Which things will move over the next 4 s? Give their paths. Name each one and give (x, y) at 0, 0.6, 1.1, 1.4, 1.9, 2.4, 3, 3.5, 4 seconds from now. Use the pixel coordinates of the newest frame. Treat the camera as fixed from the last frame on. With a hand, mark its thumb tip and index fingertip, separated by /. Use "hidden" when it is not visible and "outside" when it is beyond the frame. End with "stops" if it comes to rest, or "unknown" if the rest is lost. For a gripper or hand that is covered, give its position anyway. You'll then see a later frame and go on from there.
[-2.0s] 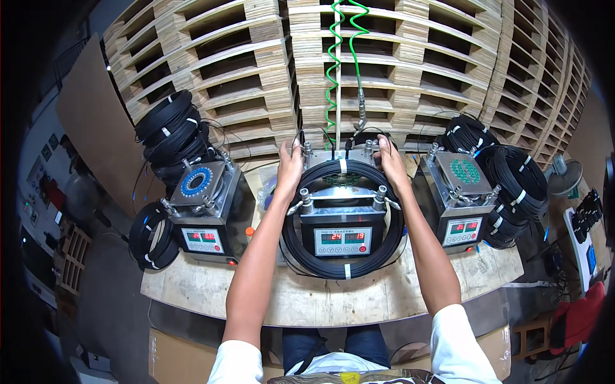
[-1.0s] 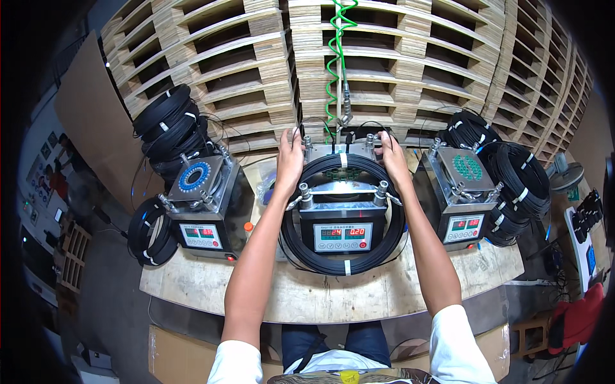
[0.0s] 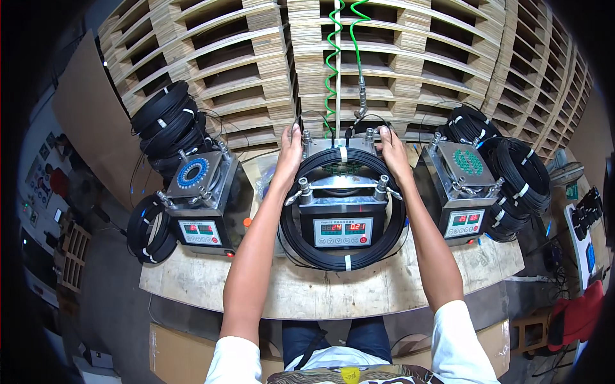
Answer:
left hand: (299, 127)/(291, 125) (303, 126)/(298, 125) (294, 127)/(290, 126) (293, 127)/(289, 123) (297, 126)/(292, 124) (300, 129)/(292, 131) (299, 131)/(290, 132) (304, 130)/(299, 131) (309, 141)/(291, 129)

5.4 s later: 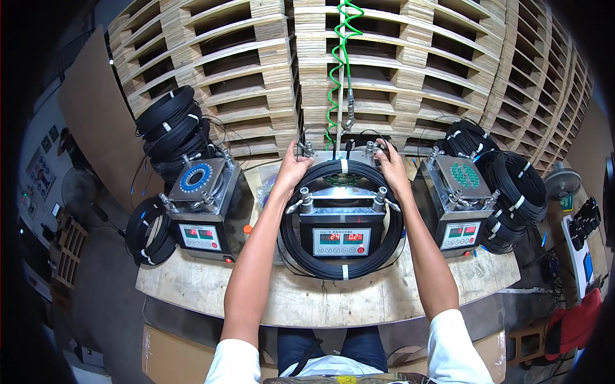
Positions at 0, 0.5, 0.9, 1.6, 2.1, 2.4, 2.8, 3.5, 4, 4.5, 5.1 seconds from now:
left hand: (314, 160)/(294, 141) (314, 157)/(294, 140) (319, 152)/(299, 142) (310, 145)/(297, 144) (310, 145)/(295, 145) (314, 144)/(298, 145) (304, 140)/(290, 145) (305, 139)/(284, 141) (307, 138)/(298, 143) (301, 138)/(293, 143) (312, 142)/(299, 137)
right hand: (379, 150)/(377, 141) (379, 151)/(374, 141) (382, 146)/(380, 142) (378, 148)/(375, 142) (378, 148)/(377, 140) (379, 146)/(380, 141) (381, 143)/(380, 138) (381, 143)/(377, 139) (379, 145)/(382, 142) (379, 143)/(378, 142) (400, 127)/(383, 129)

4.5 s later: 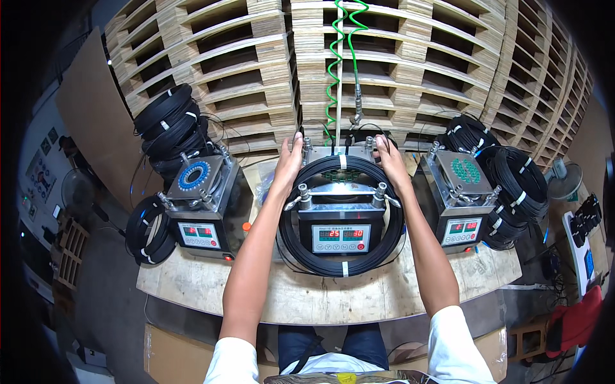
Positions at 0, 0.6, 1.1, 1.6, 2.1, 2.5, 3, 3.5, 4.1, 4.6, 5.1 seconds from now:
left hand: (299, 134)/(290, 139) (309, 138)/(297, 133) (277, 132)/(290, 138) (276, 136)/(285, 142) (283, 141)/(286, 148) (297, 133)/(302, 139) (303, 134)/(306, 135) (301, 134)/(307, 136) (303, 130)/(314, 142) (296, 213)/(287, 205) (296, 205)/(287, 201)
right hand: (378, 138)/(377, 137) (399, 122)/(382, 124) (372, 131)/(375, 139) (373, 130)/(379, 129) (361, 139)/(362, 120) (360, 126)/(353, 130) (403, 142)/(396, 141) (398, 152)/(389, 153) (396, 153)/(387, 156) (404, 152)/(397, 148) (422, 174)/(418, 166)

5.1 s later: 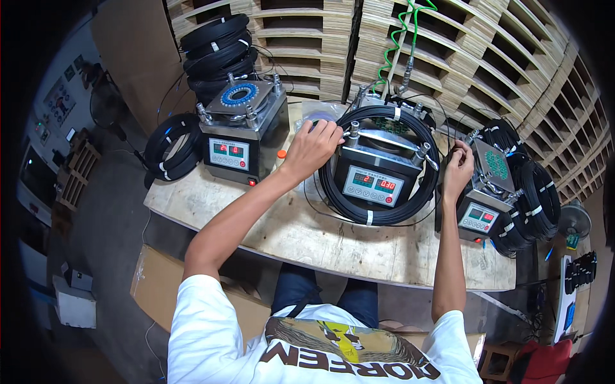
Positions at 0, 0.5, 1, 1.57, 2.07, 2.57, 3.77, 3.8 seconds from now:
metal clamp lever: (345, 134) (347, 135) (360, 139) stops
metal clamp lever: (431, 162) (432, 162) (429, 160) (430, 164) (414, 159) (408, 152) stops
left hand: (341, 142)/(333, 135) (349, 143)/(334, 141) (374, 150)/(362, 144) (354, 150)/(334, 104) (360, 150)/(337, 106) (351, 140)/(342, 114) (379, 111)/(377, 108) (377, 111)/(375, 108)
right hand: (460, 150)/(457, 142) (436, 157)/(436, 156) (431, 161)/(434, 164) (422, 164)/(434, 159) (401, 165)/(408, 166) (401, 87)/(402, 81) (403, 119)/(408, 114) (403, 119)/(408, 114)

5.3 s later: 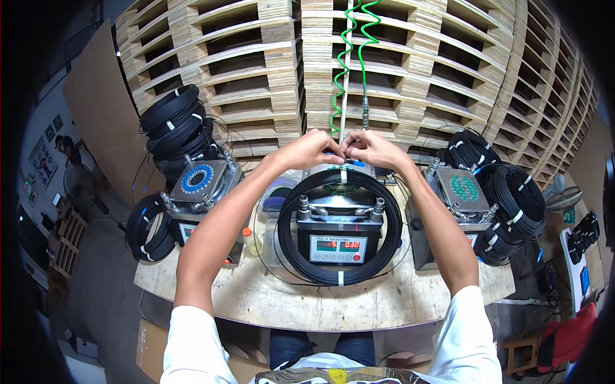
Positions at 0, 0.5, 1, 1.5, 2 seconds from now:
left hand: (342, 166)/(344, 159) (322, 147)/(326, 146) (281, 184)/(288, 175) (303, 204)/(296, 186) (298, 184)/(297, 176)
right hand: (349, 158)/(346, 153) (365, 155)/(364, 147) (390, 176)/(375, 166) (370, 183)/(374, 181) (376, 176)/(373, 172)

